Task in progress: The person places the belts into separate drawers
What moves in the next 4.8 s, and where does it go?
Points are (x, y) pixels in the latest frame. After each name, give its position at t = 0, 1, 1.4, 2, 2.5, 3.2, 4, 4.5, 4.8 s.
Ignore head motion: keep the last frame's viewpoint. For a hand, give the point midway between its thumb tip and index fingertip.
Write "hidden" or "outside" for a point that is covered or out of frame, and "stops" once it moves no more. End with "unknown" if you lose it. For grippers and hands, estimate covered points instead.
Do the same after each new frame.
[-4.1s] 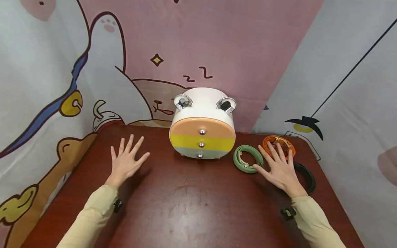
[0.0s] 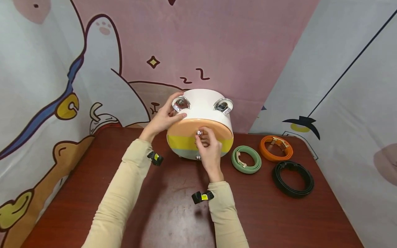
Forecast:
peach-orange drawer with silver knob: (198, 129) (199, 135) (198, 138) (200, 143) (200, 146) (199, 147) stops
right hand: (202, 133) (202, 143) (201, 149) (204, 157) (203, 164) (203, 168) (202, 170) (201, 174) (208, 171)

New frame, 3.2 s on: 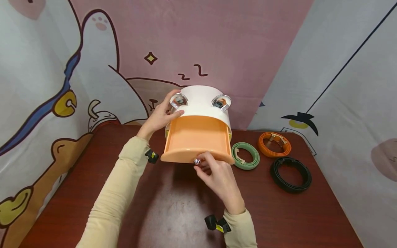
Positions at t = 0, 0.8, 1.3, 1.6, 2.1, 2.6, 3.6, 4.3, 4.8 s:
right hand: (201, 165) (200, 166) (199, 170) (206, 167) (219, 159) (233, 152) (237, 150) (244, 151) (255, 149)

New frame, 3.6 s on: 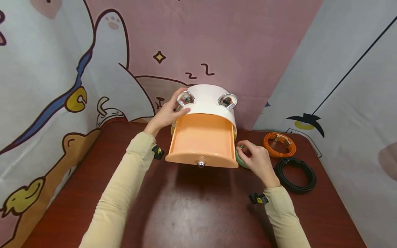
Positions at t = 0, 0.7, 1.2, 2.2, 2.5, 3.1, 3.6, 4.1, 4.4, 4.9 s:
right hand: (242, 148) (249, 150) (260, 148) (263, 149) (263, 150) (262, 150) (262, 148) (260, 146) (262, 146) (266, 145)

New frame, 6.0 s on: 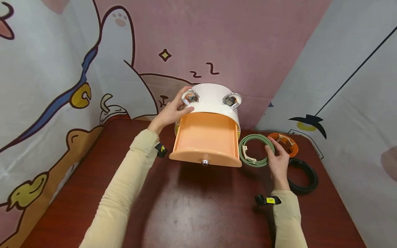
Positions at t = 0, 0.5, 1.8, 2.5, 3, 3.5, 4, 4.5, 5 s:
coiled green belt: (256, 150) (259, 146) (251, 132) (229, 131) (218, 133) (215, 134) (211, 139) stops
right hand: (273, 141) (277, 136) (269, 121) (246, 120) (233, 122) (226, 122) (224, 123) (226, 123) (223, 131)

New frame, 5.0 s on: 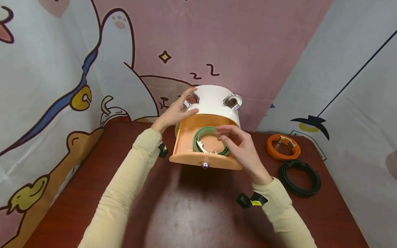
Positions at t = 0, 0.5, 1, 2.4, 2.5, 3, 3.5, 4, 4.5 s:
peach-orange drawer with silver knob: (205, 149) (205, 149) (205, 149) (205, 153) (205, 152) (204, 150) (206, 144) (207, 139) (207, 135)
right hand: (223, 133) (218, 143) (212, 156) (209, 168) (209, 168) (209, 165) (211, 157) (212, 151) (213, 144)

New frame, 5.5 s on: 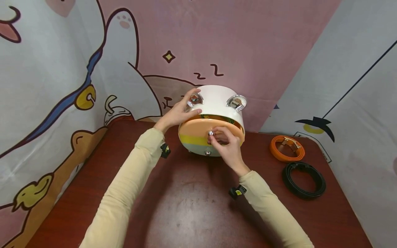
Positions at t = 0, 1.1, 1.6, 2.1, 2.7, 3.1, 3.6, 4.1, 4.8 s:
right hand: (215, 135) (216, 130) (216, 129) (216, 129) (216, 129) (217, 133) (219, 140) (213, 144) (212, 143)

